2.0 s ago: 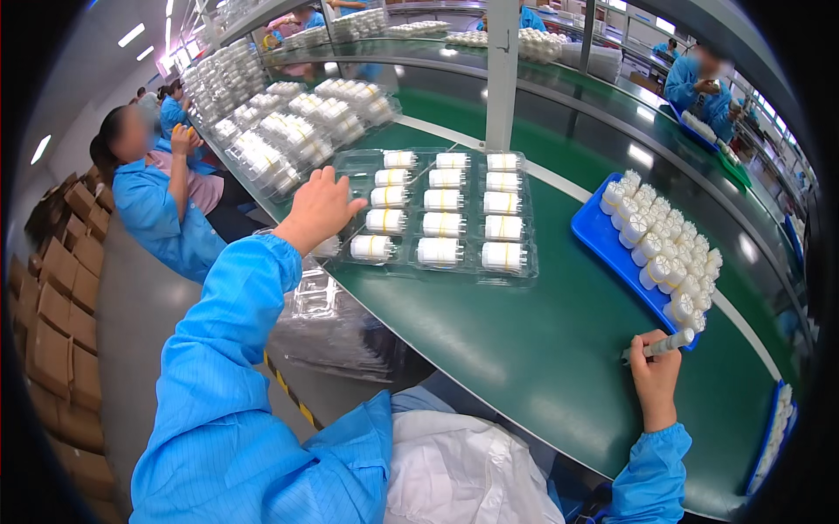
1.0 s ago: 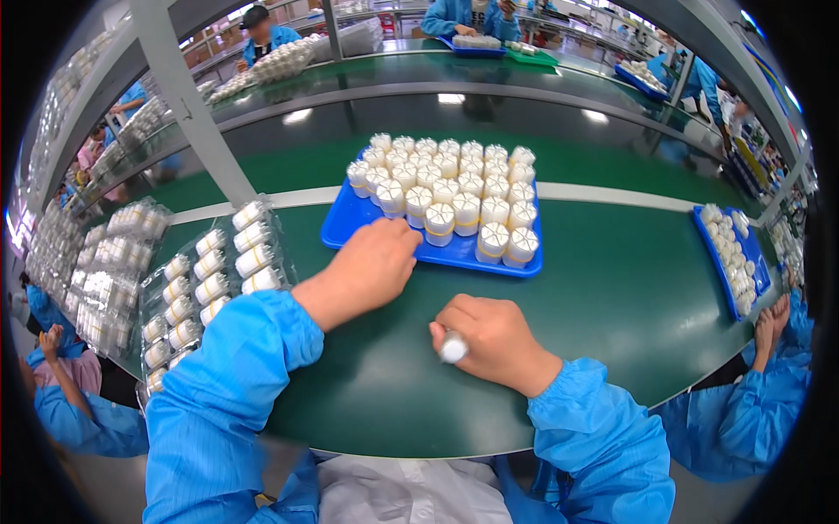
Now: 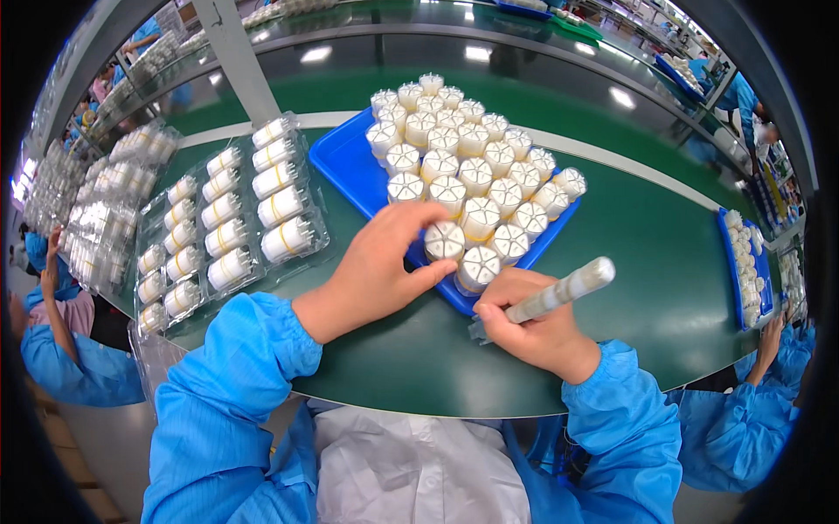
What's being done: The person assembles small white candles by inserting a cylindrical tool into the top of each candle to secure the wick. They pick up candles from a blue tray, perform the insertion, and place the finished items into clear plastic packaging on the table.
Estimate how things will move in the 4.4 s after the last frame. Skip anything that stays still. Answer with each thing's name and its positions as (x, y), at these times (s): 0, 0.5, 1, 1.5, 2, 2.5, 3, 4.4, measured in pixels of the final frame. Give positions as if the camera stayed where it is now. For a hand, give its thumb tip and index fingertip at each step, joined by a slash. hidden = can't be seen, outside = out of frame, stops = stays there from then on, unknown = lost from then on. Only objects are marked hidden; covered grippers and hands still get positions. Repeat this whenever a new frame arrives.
tape-wrapped cylindrical hand tool: (544, 300) (575, 331) (554, 322) (550, 338) (555, 326) (557, 326) (563, 327) (507, 277)
white candle bundle with yellow band: (444, 244) (454, 341) (452, 338) (454, 342) (457, 341) (458, 340) (458, 341) (372, 258)
left hand: (441, 269)/(443, 208) (455, 368)/(465, 317) (456, 359)/(457, 306) (454, 356)/(461, 307) (455, 366)/(469, 312) (452, 368)/(471, 310) (452, 368)/(474, 309) (433, 299)/(454, 250)
right hand: (478, 313)/(486, 320) (489, 322)/(495, 319) (472, 324)/(480, 322) (471, 321)/(483, 324) (474, 322)/(482, 322) (478, 319)/(485, 321) (486, 322)/(490, 320) (466, 293)/(481, 279)

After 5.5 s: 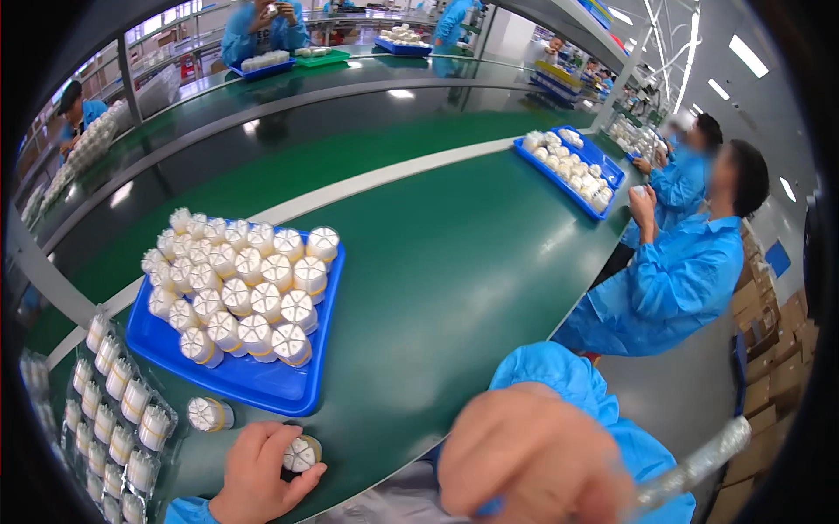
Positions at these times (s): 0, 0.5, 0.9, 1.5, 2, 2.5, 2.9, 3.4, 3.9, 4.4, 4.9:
tape-wrapped cylindrical hand tool: (675, 481) (440, 448) (377, 393) (370, 391) (372, 376) (369, 391) (371, 389) (370, 380) (374, 395) (367, 381) (372, 411)
white candle bundle with yellow band: (300, 453) (300, 431) (312, 433) (315, 434) (312, 433) (312, 431) (316, 430) (318, 431) (319, 431) (324, 433) (257, 460)
left hand: (315, 468)/(294, 431) (319, 447)/(287, 408) (327, 450)/(297, 412) (337, 451)/(296, 413) (326, 447)/(293, 407) (324, 444)/(289, 403) (330, 447)/(291, 401) (330, 452)/(298, 405) (335, 448)/(291, 400) (337, 455)/(299, 404) (276, 466)/(230, 425)
right hand: outside (344, 443)/(350, 426) (309, 416)/(315, 409) (306, 419)/(317, 411) (304, 412)/(315, 405) (304, 416)/(316, 408) (305, 412)/(317, 406) (309, 411)/(317, 404) (308, 417)/(315, 410) (307, 415)/(315, 409) (319, 421)/(329, 416)

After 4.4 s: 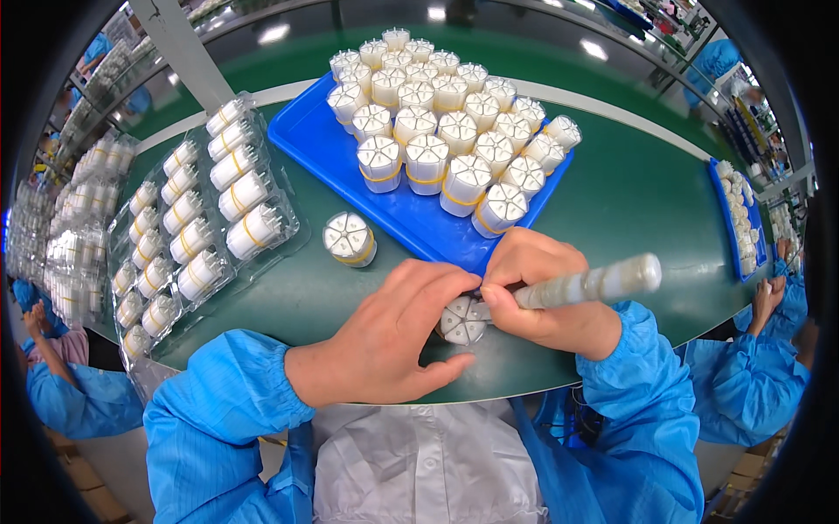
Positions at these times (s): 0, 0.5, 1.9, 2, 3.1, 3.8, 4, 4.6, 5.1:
tape-wrapped cylindrical hand tool: (569, 290) (541, 322) (521, 316) (519, 319) (528, 305) (522, 315) (522, 315) (511, 327) (505, 335)
white candle bundle with yellow band: (349, 238) (349, 238) (108, 238) (106, 248) (106, 248) (106, 248) (106, 248) (106, 248) hidden
white candle bundle with yellow band: (461, 321) (381, 317) (111, 261) (110, 271) (110, 271) (110, 271) (110, 271) (110, 271) hidden
clear plastic packaging tray: hidden (160, 401) (160, 401) (160, 401) (152, 401) (166, 424) (166, 428) hidden (76, 231)
left hand: (465, 351)/(478, 277) (391, 333)/(381, 264) (115, 218)/(113, 216) (106, 222)/(106, 220) (183, 385)/(176, 377) (215, 433)/(205, 431) (202, 462)/(194, 462) unknown
right hand: (478, 293)/(491, 291) (474, 306)/(494, 306) (475, 304)/(484, 307) (474, 304)/(483, 307) (480, 296)/(488, 302) (476, 304)/(485, 309) (475, 306)/(483, 310) (466, 315)/(477, 316) (463, 321)/(475, 319)

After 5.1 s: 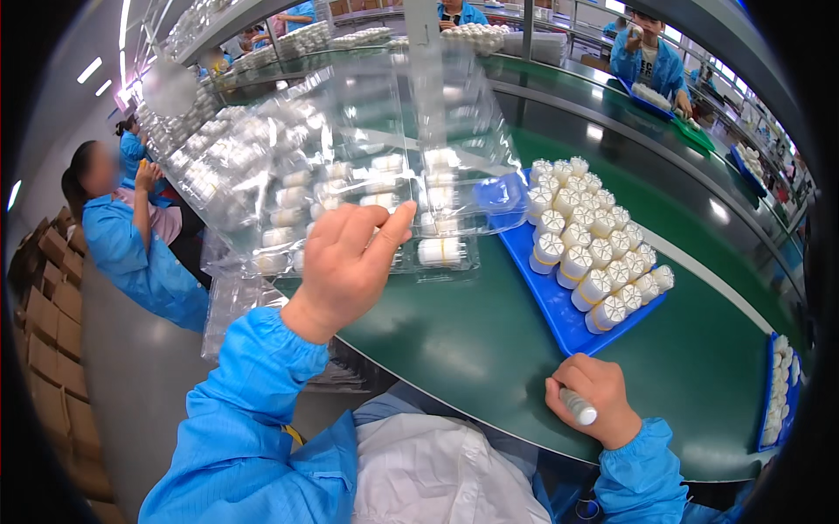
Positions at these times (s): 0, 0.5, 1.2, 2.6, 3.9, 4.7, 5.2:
tape-wrapped cylindrical hand tool: (574, 403) (572, 414) (565, 398) (635, 366) (626, 368) (618, 376) (621, 374)
white candle bundle with yellow band: (547, 253) (547, 253) (551, 251) (543, 374) (544, 375) (541, 376) (462, 223)
clear plastic packaging tray: (354, 157) (370, 206) stops
left hand: (391, 236)/(408, 208) (389, 266)/(402, 243) (553, 265)/(556, 232) (540, 392)/(561, 343) (538, 395)/(561, 348) (534, 395)/(551, 347) (455, 246)/(469, 210)
right hand: (550, 383)/(561, 383) (548, 387)/(562, 389) (542, 386)/(555, 381) (576, 360)/(583, 361) (569, 364)/(578, 362) (566, 365)/(573, 364) (572, 363)/(581, 363)

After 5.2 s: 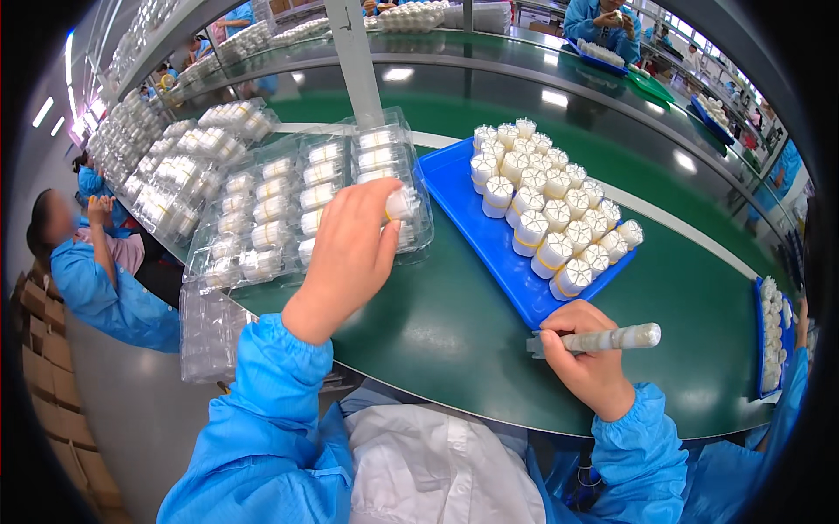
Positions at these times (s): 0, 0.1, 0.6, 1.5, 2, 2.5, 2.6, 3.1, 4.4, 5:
tape-wrapped cylindrical hand tool: (595, 341) (589, 341) (578, 345) (590, 345) (595, 339) (598, 338) (593, 342) (594, 345) (539, 370) (550, 371)
white candle bundle with yellow band: (399, 204) (397, 218) (393, 224) stops
white candle bundle with yellow band: (497, 196) (497, 196) (479, 167) (510, 352) (512, 352) (512, 354) (512, 354) (513, 355) (306, 234) (315, 236)
left hand: (394, 230)/(401, 189) (391, 226)/(402, 192) (502, 205)/(499, 169) (510, 371)/(523, 319) (509, 373)/(523, 321) (509, 377)/(523, 316) (510, 375)/(524, 313) (510, 378)/(526, 320) (311, 257)/(293, 212) (317, 245)/(327, 217)
right hand: (539, 335)/(548, 334) (535, 338)/(545, 336) (529, 339)/(539, 335) (531, 341)/(540, 340) (534, 338)/(543, 337) (535, 337)/(543, 337) (533, 339)/(540, 339) (534, 338)/(541, 337) (502, 372)/(512, 367) (508, 372)/(520, 367)

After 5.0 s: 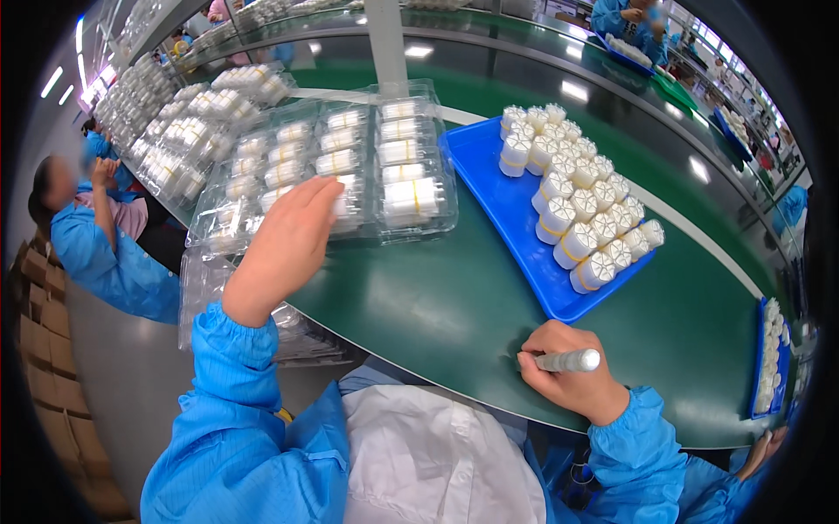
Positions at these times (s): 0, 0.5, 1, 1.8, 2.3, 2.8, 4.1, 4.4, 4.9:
tape-wrapped cylindrical hand tool: (561, 362) (538, 360) (555, 359) (613, 351) (627, 334) (629, 331) (622, 335) (635, 331) (551, 378)
white candle bundle with yellow band: (554, 220) (555, 214) (538, 245) (526, 341) (531, 340) (531, 339) (533, 341) (530, 338) (482, 303)
left hand: (329, 214)/(341, 185) (555, 231)/(564, 192) (536, 266)/(554, 215) (523, 369)/(543, 320) (525, 363)/(546, 318) (526, 361)/(551, 307) (523, 369)/(550, 301) (524, 363)/(542, 309) (469, 292)/(490, 253)
right hand: (519, 360)/(532, 356) (512, 364)/(523, 354) (523, 352)/(533, 349) (549, 332)/(559, 333) (563, 325)/(569, 328) (563, 320)/(570, 324) (558, 326)/(564, 326) (573, 317)/(578, 321) (519, 362)/(535, 362)

